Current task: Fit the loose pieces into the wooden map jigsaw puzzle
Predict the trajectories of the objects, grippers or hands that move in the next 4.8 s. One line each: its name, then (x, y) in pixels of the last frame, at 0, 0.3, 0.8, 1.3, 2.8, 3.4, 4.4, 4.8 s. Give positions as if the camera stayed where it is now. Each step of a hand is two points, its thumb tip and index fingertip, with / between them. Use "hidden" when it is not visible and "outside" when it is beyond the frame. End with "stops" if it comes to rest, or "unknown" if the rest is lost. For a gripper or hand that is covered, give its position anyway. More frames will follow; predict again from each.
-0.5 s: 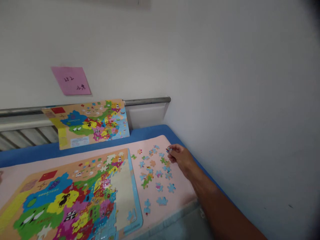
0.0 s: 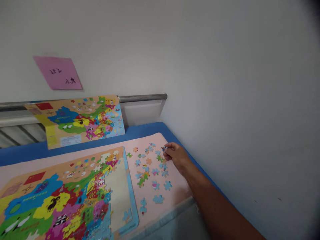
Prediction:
blue jigsaw piece with dark markings: (164, 149) (163, 148) (162, 149) (161, 150) (107, 205) (109, 205) (110, 209) (110, 209)
light blue jigsaw piece: (147, 151) (147, 151) (147, 151) (150, 148) (93, 213) (97, 211) (98, 211) (99, 212)
right hand: (164, 149)/(165, 146) (164, 150)/(165, 147) (164, 151)/(163, 147) (162, 151)/(163, 148) (105, 209)/(111, 202) (104, 210)/(112, 203) (107, 203)/(114, 205) (108, 202)/(115, 205)

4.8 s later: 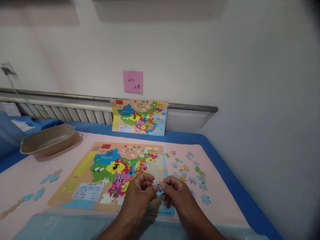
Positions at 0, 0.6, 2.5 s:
right hand: (160, 183)/(163, 188) (161, 185)/(163, 189) (163, 191)/(157, 187)

